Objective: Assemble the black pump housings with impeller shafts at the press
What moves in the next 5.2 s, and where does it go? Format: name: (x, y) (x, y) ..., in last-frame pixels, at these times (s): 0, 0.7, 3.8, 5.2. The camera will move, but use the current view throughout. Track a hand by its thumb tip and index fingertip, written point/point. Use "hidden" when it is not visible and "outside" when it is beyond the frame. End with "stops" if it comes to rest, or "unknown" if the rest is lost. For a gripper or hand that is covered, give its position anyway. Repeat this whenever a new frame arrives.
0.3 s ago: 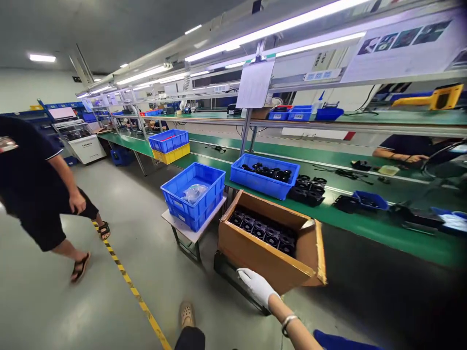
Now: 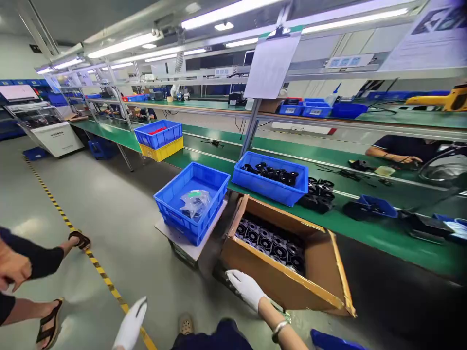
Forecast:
clear zip bag of dark metal press fixtures: (191, 213) (201, 205) (195, 206) (197, 189)
left hand: (151, 280)/(149, 275) (195, 203)/(195, 203) (188, 202)/(188, 204) (190, 184)/(196, 183)
right hand: (231, 272)/(226, 274) (203, 212)/(201, 212) unknown

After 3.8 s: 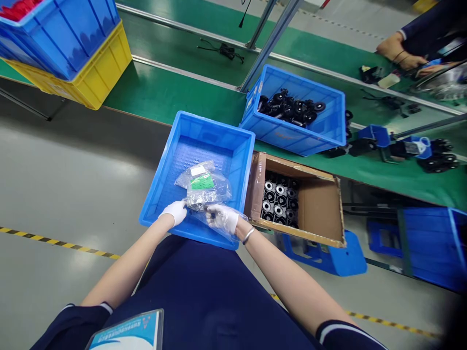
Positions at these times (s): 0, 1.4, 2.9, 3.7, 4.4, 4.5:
clear zip bag of dark metal press fixtures: (207, 211) (229, 221) (225, 226) (225, 223) (242, 217) (243, 217)
left hand: (193, 208)/(191, 204) (212, 213)/(217, 198) (210, 216)/(214, 196) (209, 208)/(213, 199) (221, 204)/(230, 202) (220, 206)/(227, 200)

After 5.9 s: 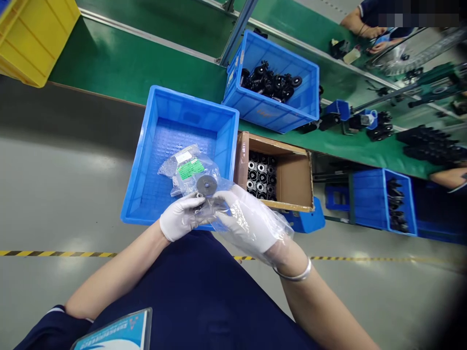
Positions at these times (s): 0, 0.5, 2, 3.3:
left hand: (205, 201)/(212, 191) (195, 206)/(208, 186) (216, 187)/(221, 180) (192, 194)/(200, 185)
right hand: (217, 209)/(213, 202) (215, 208)/(213, 206) (228, 207)/(220, 199) (238, 219)/(226, 209)

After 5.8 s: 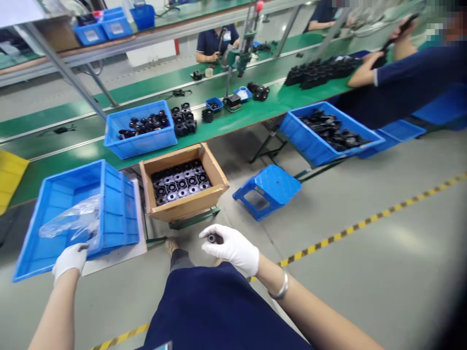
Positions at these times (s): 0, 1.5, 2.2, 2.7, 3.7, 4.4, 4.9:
clear zip bag of dark metal press fixtures: (82, 233) (91, 232) (84, 226) (81, 227) (79, 225) (74, 206) (49, 197)
small metal ring sleeve: (213, 238) (87, 227) (83, 224) (79, 221) hidden hidden hidden
left hand: (89, 248)/(93, 247) (80, 240)/(90, 233) (73, 233)/(79, 218) (71, 233)/(78, 216) (70, 232)/(74, 216) (80, 232)/(85, 220) (73, 213)/(80, 205)
right hand: (205, 248)/(203, 239) (89, 232)/(91, 230) (85, 223)/(89, 221) (85, 224)/(87, 219) (75, 235)/(82, 222) (54, 193)/(68, 197) (27, 182)/(53, 185)

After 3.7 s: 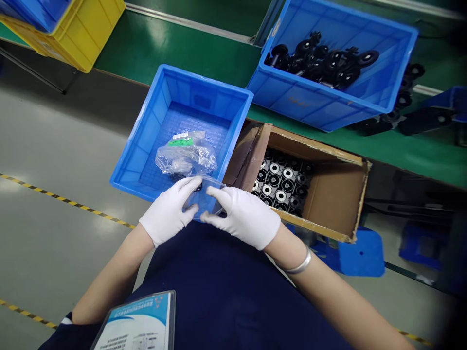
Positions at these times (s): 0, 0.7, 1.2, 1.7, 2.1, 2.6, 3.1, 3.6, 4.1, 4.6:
clear zip bag of dark metal press fixtures: (204, 196) (215, 167) (225, 151) (217, 163) (215, 162) (218, 162) (200, 192) (195, 195) (191, 187) (196, 192)
clear parts bag with green label: (186, 156) (186, 156) (186, 156) (186, 156) (186, 156) (186, 156) (186, 156) (179, 137) (160, 127) (166, 137)
left hand: (196, 204)/(203, 179) (183, 188)/(187, 170) (204, 175)/(208, 161) (185, 171)/(202, 170) (197, 190)/(198, 173) (196, 183)/(197, 174) (180, 194)/(183, 179) (160, 131)/(162, 135) (144, 124)/(148, 132) (149, 152)/(149, 150)
right hand: (202, 215)/(206, 193) (247, 155)/(245, 168) (296, 123)/(282, 150) (279, 144)/(278, 140) (270, 151)/(268, 153) (266, 154)/(266, 159) (225, 206)/(226, 214) (202, 220)/(209, 223) (201, 200)/(202, 196) (208, 178)/(206, 174)

